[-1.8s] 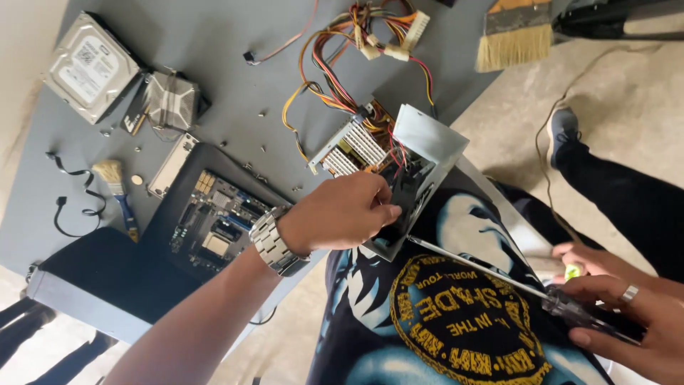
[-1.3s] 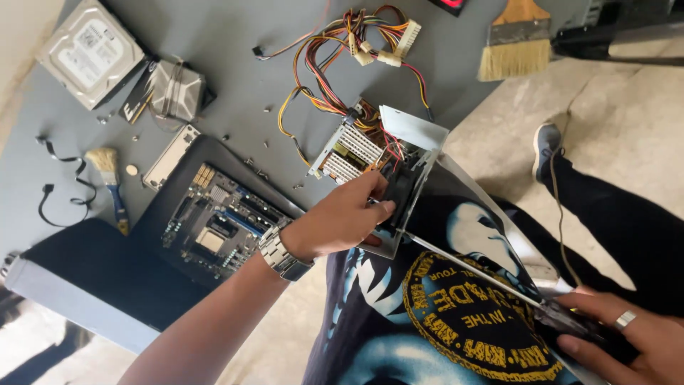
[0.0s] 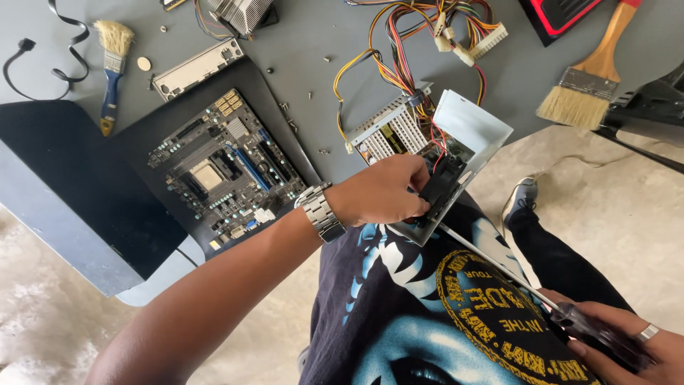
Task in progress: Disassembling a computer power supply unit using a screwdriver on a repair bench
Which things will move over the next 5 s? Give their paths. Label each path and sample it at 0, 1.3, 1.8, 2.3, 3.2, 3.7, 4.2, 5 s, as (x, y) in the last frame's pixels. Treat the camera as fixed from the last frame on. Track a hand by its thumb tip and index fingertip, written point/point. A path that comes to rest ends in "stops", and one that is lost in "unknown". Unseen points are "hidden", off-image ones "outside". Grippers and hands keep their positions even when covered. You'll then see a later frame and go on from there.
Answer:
long screwdriver with clear and black handle: (556, 308) (565, 310) (565, 292) (553, 301) (550, 293) (569, 256) (518, 49) (508, 64)
grey metal power supply cover with fan: (449, 169) (455, 179) (454, 181) (447, 178) (442, 180) (435, 176) (424, 155) (400, 153)
left hand: (418, 206)/(415, 192) (435, 218)/(420, 203) (435, 221)/(419, 207) (432, 220)/(417, 207) (432, 220)/(415, 205) (422, 211)/(410, 200) (422, 196)/(395, 167) (400, 107)/(382, 116)
right hand: (571, 346)/(570, 314) (604, 344)/(596, 307) (597, 358)/(590, 307) (571, 341)/(583, 314) (581, 305)/(561, 294) (602, 273)/(581, 274) (526, 92)/(542, 52) (419, 132)/(417, 91)

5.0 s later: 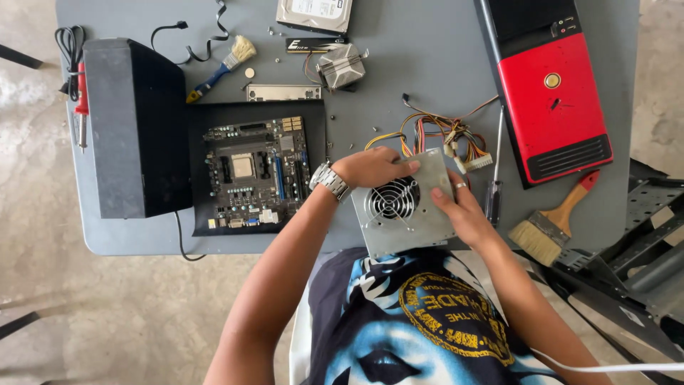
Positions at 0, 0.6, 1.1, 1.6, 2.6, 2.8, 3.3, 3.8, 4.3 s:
grey metal power supply cover with fan: (404, 203) (412, 225) (412, 226) (416, 230) (421, 232) stops
left hand: (419, 168)/(401, 175) (423, 164)/(413, 188) (423, 191)/(432, 185) (402, 211)/(430, 195) (418, 221)/(434, 196) (429, 228)/(423, 192) (437, 218)/(421, 192) stops
right hand: (425, 190)/(431, 168) (441, 216)/(441, 188) (440, 215)/(442, 189) (446, 222)/(452, 195) (450, 228)/(459, 200) stops

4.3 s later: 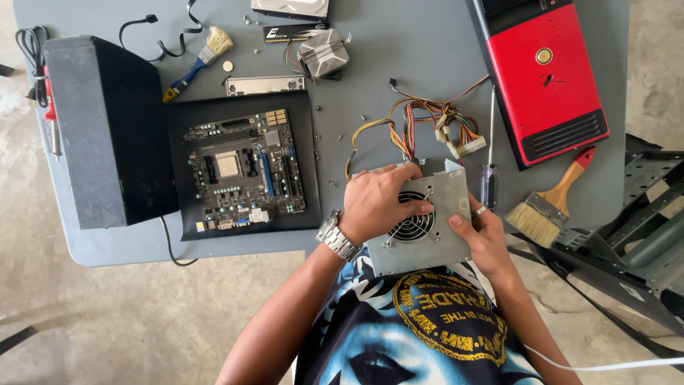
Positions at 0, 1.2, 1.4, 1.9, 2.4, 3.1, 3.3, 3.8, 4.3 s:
long screwdriver with clear and black handle: (491, 160) (491, 160) (491, 160) (491, 160) (491, 160) (493, 162) (494, 157) (563, 188) (543, 183)
grey metal power supply cover with fan: (419, 221) (413, 211) (408, 211) (404, 210) (416, 211) (421, 204) stops
left hand: (433, 209)/(418, 181) (426, 191)/(413, 170) (404, 151)/(396, 146) (325, 184)/(327, 184) (360, 188)/(368, 209) (323, 164)/(317, 167) (324, 165)/(318, 166) (318, 167)/(322, 167) (327, 164)/(321, 162)
right hand: (445, 216)/(454, 186) (438, 197)/(440, 178) (433, 200)/(440, 183) (429, 207)/(437, 190) (450, 213)/(454, 197) (479, 208)/(507, 192) (488, 202)/(507, 196) (590, 186)/(607, 174) (565, 183)/(586, 167)

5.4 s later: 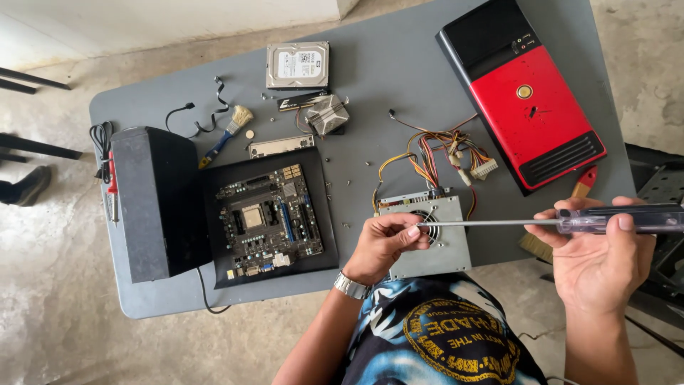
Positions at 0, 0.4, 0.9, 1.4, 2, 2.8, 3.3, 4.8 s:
long screwdriver with clear and black handle: (561, 221) (569, 220) (583, 229) (574, 230) (585, 238) (566, 246) (564, 244) (553, 242)
small silver screw: (418, 225) (427, 213) (463, 213) (461, 210) (471, 213) (470, 217) stops
left hand: (416, 233)/(420, 221) (424, 220)/(425, 211) (473, 223)/(479, 196) (433, 229)/(422, 196) (437, 220)/(440, 209) (437, 224)/(433, 211) (435, 223)/(413, 222) (434, 230)/(408, 223)
right hand: (621, 217)/(618, 198) (621, 223)/(625, 202) (634, 226)/(619, 225) (601, 234)/(627, 226) (603, 243)/(646, 232) (572, 251)/(610, 240) (574, 251)/(614, 242) (558, 249)/(592, 237)

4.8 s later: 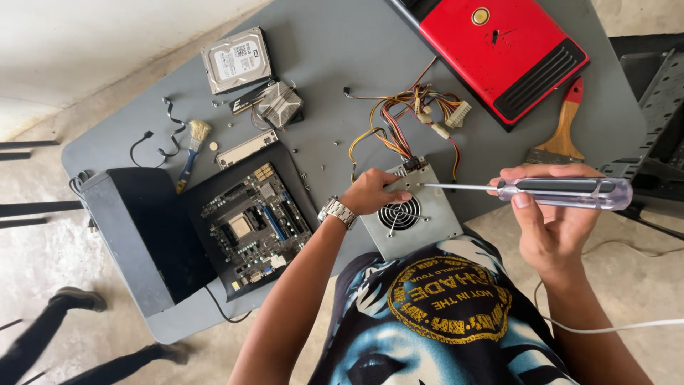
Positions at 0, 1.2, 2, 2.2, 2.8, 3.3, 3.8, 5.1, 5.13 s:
long screwdriver with clear and black handle: (509, 189) (478, 195) (444, 196) (431, 202) (484, 242) (501, 279) (524, 288) (534, 306) (535, 305)
grey metal power supply cover with fan: (407, 214) (408, 214) (409, 215) (410, 214) (409, 215) (427, 220) (435, 219) (441, 220) (441, 220)
small silver screw: (420, 185) (409, 189) (401, 193) (397, 192) (410, 195) (427, 203) (436, 210) (446, 217) (446, 217)
left hand: (411, 195)/(383, 196) (411, 194)/(385, 200) (408, 198)/(405, 184) (409, 197)/(405, 184) (413, 201)/(406, 184) (425, 210)/(420, 191) (433, 217)/(416, 210) (441, 224)/(427, 217) (442, 224)/(427, 217)
right hand: (519, 193)/(551, 172) (485, 200)/(514, 180) (408, 213)/(430, 201) (490, 233)/(422, 191) (524, 287)/(525, 268) (539, 322)/(540, 315) (548, 323)/(560, 310) (548, 331)/(541, 324) (550, 331)/(543, 323)

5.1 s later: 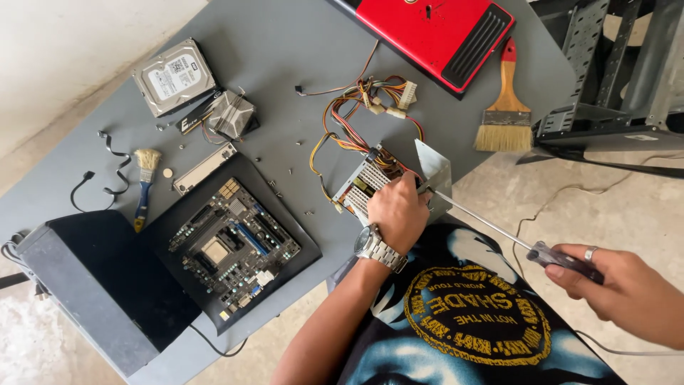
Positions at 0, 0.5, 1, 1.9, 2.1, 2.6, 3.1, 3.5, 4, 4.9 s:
long screwdriver with clear and black handle: (532, 250) (610, 182) (428, 156) (432, 128) (437, 131) (431, 139) (446, 113) (440, 138) (456, 126) (447, 166)
grey metal power supply cover with fan: (425, 192) (416, 204) (395, 205) (393, 185) (391, 182) (389, 190) (404, 169) (402, 179) (397, 173) (397, 175)
left hand: (427, 196)/(412, 193) (419, 204)/(411, 183) (381, 180)/(379, 170) (378, 204)/(356, 194) (355, 196)/(347, 185) (357, 210)/(362, 199) (292, 215)/(286, 210) (290, 197)/(289, 199) (288, 202)/(289, 204) (320, 166)/(318, 169)
right hand: (553, 270)/(543, 266) (624, 214)/(619, 178) (430, 213)/(433, 188) (441, 183)/(437, 161) (445, 175)/(436, 163) (432, 185)/(419, 168) (446, 157)/(437, 140) (440, 177)/(434, 165) (433, 158)/(446, 155) (464, 187)/(462, 163)

